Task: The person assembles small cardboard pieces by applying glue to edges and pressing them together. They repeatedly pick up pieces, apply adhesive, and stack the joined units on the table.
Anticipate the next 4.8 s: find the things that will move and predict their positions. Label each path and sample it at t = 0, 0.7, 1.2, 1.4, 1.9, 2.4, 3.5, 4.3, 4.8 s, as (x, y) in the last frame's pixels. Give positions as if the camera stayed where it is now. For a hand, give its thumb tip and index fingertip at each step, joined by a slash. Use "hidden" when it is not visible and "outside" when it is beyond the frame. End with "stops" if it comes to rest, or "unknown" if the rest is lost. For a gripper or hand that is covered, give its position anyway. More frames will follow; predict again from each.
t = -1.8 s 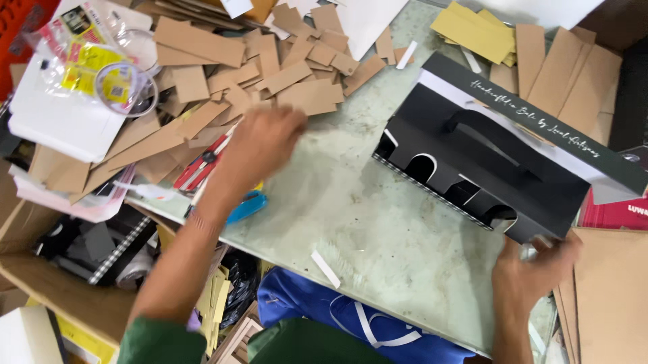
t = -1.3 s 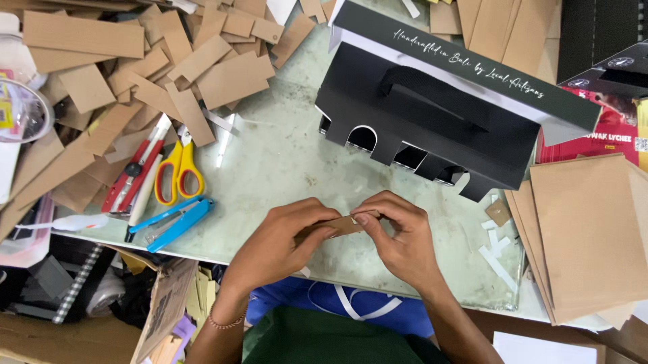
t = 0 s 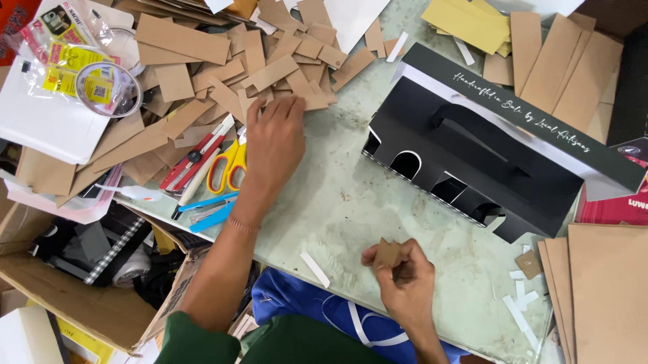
stack of notched cardboard strips: (387, 254) (406, 250) (421, 252) (421, 249) (403, 249) (414, 255) (429, 251) (408, 254) (405, 259)
small cardboard square: hidden (392, 220) (374, 212) stops
left hand: (287, 116)/(301, 105) (385, 245)/(384, 250) (378, 244)/(379, 252) (376, 246)/(376, 256) (379, 234)/(382, 230) (370, 227)/(372, 224) (395, 261)/(408, 258) (406, 262)/(411, 244) (275, 139)/(244, 126)
right hand: (381, 263)/(389, 265) (391, 245)/(390, 249) (415, 240)/(426, 236) (408, 235)/(418, 231) (398, 241)/(393, 239) (402, 239)/(391, 221) (446, 239)/(414, 229) (397, 257)/(379, 271) (387, 249)/(378, 254)

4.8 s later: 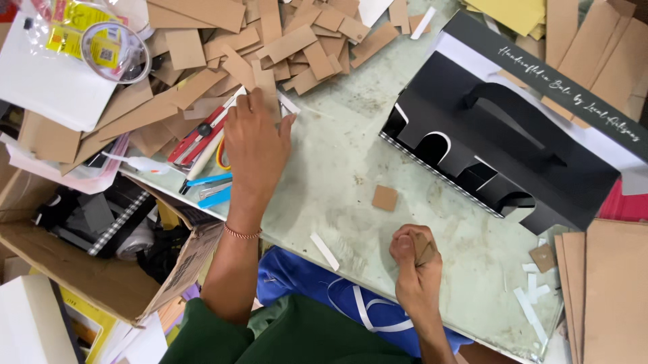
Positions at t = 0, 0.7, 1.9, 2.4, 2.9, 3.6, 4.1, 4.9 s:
stack of notched cardboard strips: (422, 248) (442, 246) (430, 249) (418, 242) (424, 246) (413, 255) (410, 257) (404, 261)
notched cardboard strip: (265, 89) (370, 186) hidden hidden hidden hidden hidden hidden
left hand: (292, 117)/(261, 100) (339, 199)/(350, 189) (389, 202)/(398, 203) (399, 227)/(401, 239) (411, 258)/(420, 233) (409, 258)/(421, 240) unknown
right hand: (405, 236)/(394, 241) (420, 239)/(408, 233) (410, 252)/(394, 251) (430, 251)/(411, 208) (423, 251)/(414, 228) (388, 259)/(420, 221) (422, 269)/(404, 238) (423, 264)/(420, 251)

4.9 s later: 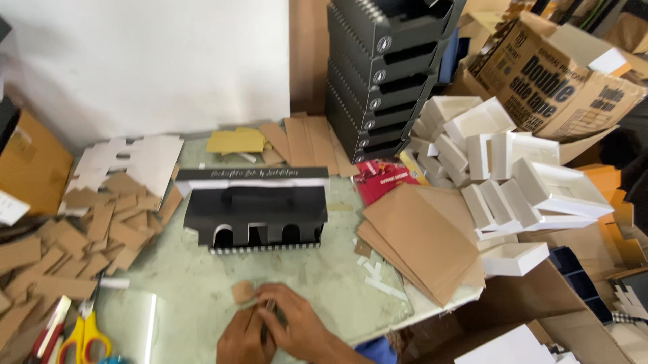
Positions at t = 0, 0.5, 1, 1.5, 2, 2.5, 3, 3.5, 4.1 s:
stack of notched cardboard strips: (266, 318) (269, 294) (264, 294) (246, 299) (300, 285) (241, 320) (244, 320) (293, 280) (296, 272)
left hand: (267, 313)/(267, 304) (261, 308)/(261, 307) (253, 302)/(247, 297) (201, 295)/(198, 283) (238, 299)/(240, 291) outside outside outside outside
right hand: (262, 306)/(258, 300) (252, 304)/(254, 280) (250, 308)/(251, 281) (234, 295)/(221, 291) (291, 288)/(286, 272) (237, 323)/(231, 311) (232, 330)/(230, 311) (280, 289)/(276, 269) (259, 321)/(259, 293)

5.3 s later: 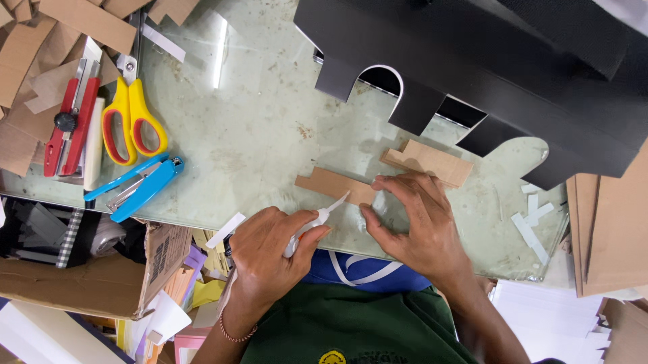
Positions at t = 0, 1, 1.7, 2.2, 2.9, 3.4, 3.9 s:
white glue bottle: (309, 224) (307, 226) (307, 224) (271, 211) (211, 213) (218, 206) (161, 260)
notched cardboard strip: (337, 186) (336, 186) (336, 185) (339, 181) (332, 184) (315, 193) (315, 188)
left hand: (327, 226)/(315, 217) (325, 226)/(315, 216) (318, 221)/(318, 219) (264, 214)/(271, 192) (222, 218)/(208, 201) (222, 219)/(206, 200) (169, 274)/(149, 254)
right hand: (362, 206)/(380, 182) (361, 206)/(378, 183) (362, 207)/(378, 181) (365, 201)/(377, 182) (355, 204)/(352, 194) (310, 214)/(310, 213) (155, 96)/(110, 81)

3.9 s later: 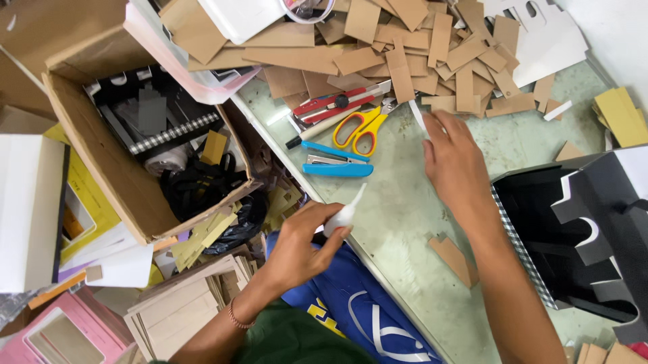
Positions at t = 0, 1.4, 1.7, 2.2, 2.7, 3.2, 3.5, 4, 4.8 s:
white glue bottle: (341, 218) (431, 246) (427, 245) (423, 252) (412, 255) (407, 257) (410, 250) (413, 254) (418, 246)
white paper strip: (417, 115) (448, 225) (445, 229) (437, 238) (451, 235) (440, 227) (436, 230) (428, 238) (429, 241)
left hand: (345, 232)/(345, 209) (431, 257)/(440, 233) (429, 257)/(437, 232) (437, 259)/(438, 259) (420, 251)/(428, 263) (414, 257)/(419, 265) (420, 255)/(428, 255) (428, 259)/(428, 259) (421, 252)/(427, 237)
right hand: (428, 139)/(425, 118) (497, 243)/(485, 241) (480, 245)/(477, 233) (478, 238)/(504, 251) (491, 236)/(519, 249) (482, 232)/(494, 227) (477, 238)/(487, 229) (463, 246)/(482, 238) (453, 239)/(459, 240)

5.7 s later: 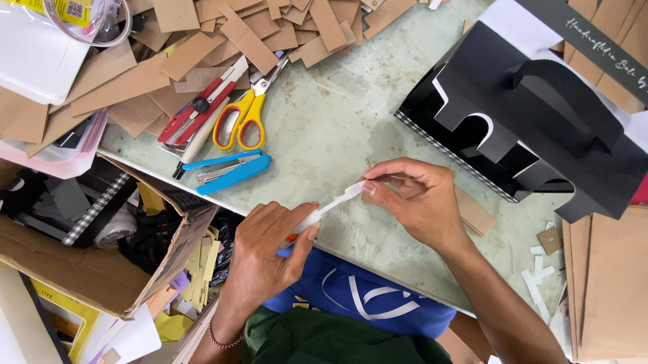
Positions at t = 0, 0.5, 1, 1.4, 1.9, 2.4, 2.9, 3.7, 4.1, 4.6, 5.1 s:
white glue bottle: (306, 221) (308, 223) (311, 226) (313, 227) (310, 230) (303, 234) (301, 235) (294, 238) (299, 239) (301, 235) (271, 215)
white paper strip: (354, 189) (353, 190) (343, 194) (343, 196) (345, 203) (354, 194) (342, 199) (348, 204) (350, 208) (343, 196) (336, 192)
left hand: (315, 227)/(316, 207) (319, 228)/(319, 210) (322, 231)/(321, 213) (323, 233)/(321, 214) (324, 237)/(325, 218) (316, 237)/(321, 219) (314, 237)/(318, 221) (307, 237)/(315, 222) (315, 240)/(322, 222) (317, 237)/(323, 220) (290, 215)/(277, 209)
right hand: (362, 190)/(364, 175) (363, 193)/(364, 182) (359, 202)/(359, 196) (358, 206)/(356, 197) (359, 203)/(357, 202) (368, 199)/(368, 197) (358, 207)/(357, 202) (369, 198)/(365, 204) (372, 195)/(365, 202) (379, 178)/(357, 197) (351, 204)/(349, 196)

